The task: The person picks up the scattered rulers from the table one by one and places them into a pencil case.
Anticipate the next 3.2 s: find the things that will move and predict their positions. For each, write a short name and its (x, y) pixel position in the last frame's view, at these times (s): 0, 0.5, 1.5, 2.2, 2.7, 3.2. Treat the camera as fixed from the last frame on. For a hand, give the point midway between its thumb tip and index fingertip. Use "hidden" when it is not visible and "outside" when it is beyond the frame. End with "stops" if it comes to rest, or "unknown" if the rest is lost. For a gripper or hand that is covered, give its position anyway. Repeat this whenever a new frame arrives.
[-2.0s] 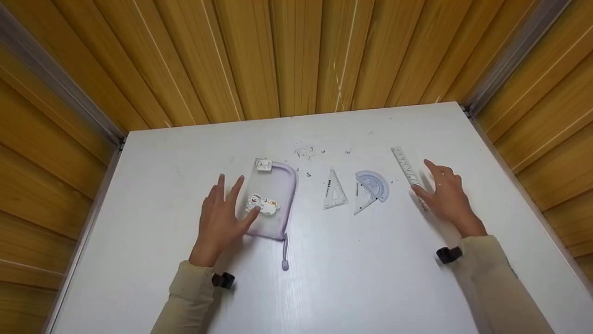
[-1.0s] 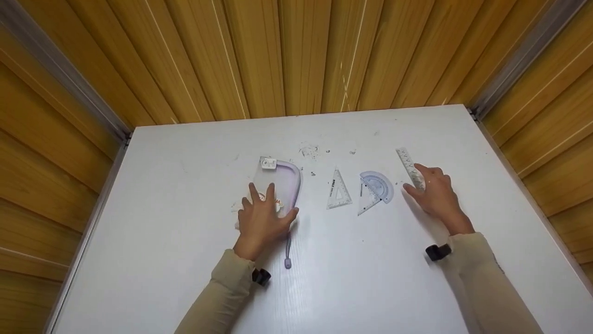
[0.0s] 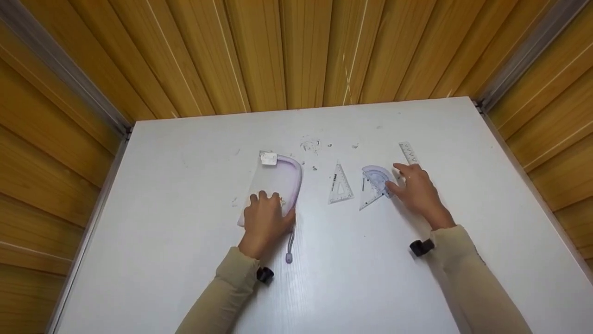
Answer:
blue plastic protractor: (379, 179) (379, 178) (378, 182) (379, 181) (373, 180) (356, 179)
right hand: (397, 177) (394, 181) (396, 181) (398, 179) (390, 179) (374, 180)

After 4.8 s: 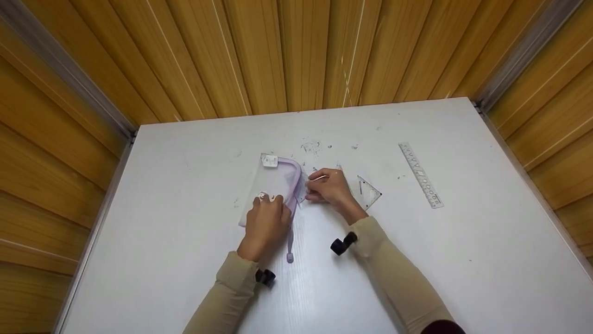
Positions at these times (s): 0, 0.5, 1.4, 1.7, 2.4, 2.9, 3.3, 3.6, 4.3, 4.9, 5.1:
blue plastic protractor: (299, 186) (285, 186) (272, 186) stops
right hand: (312, 185) (301, 188) (290, 191) (289, 193) (294, 190) (299, 186) (311, 179) (321, 178) (339, 177) (342, 175) (344, 175)

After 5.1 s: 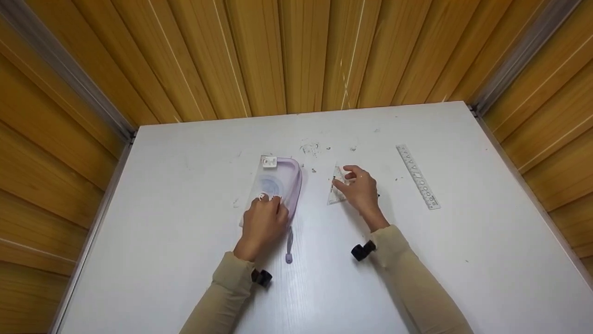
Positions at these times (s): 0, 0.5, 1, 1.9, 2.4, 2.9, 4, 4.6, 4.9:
narrow clear set square: (336, 188) (336, 188) (338, 184) (339, 185) (339, 188) (342, 188) (328, 186) (312, 185) (304, 185)
right hand: (343, 177) (343, 180) (341, 186) (343, 185) (345, 183) (350, 183) (337, 178) (319, 179) (311, 180)

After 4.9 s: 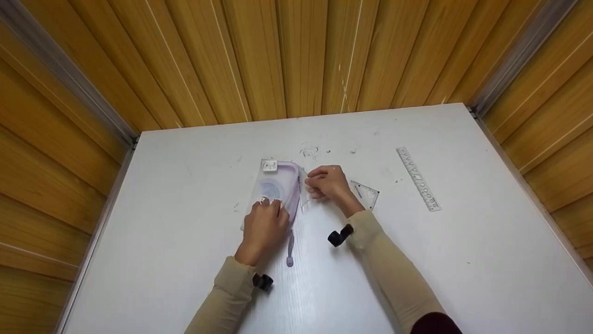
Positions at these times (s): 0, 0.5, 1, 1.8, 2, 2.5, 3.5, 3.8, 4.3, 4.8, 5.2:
narrow clear set square: (304, 188) (292, 186) (283, 185) (279, 188) (278, 188) (274, 190) stops
right hand: (312, 183) (301, 184) (296, 186) (294, 191) (293, 190) (291, 193) (296, 187) (299, 185) (303, 183) (317, 176) (332, 174)

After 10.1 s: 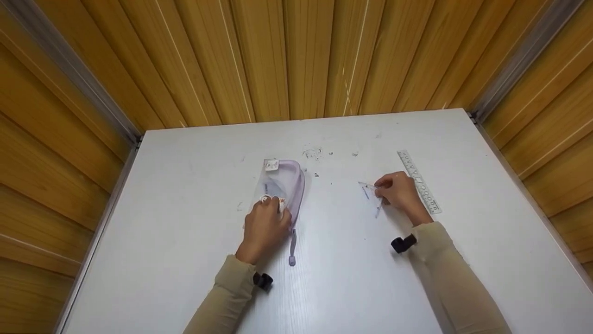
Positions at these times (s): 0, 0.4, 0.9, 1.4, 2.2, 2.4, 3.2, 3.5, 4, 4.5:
wide clear set square: (372, 197) (373, 195) (368, 190) (362, 186) (346, 184) (340, 183) (312, 183) (304, 182) (291, 182) (283, 182)
right hand: (381, 192) (383, 190) (380, 185) (375, 181) (358, 177) (352, 177) (322, 178) (312, 178) (300, 180) (293, 182)

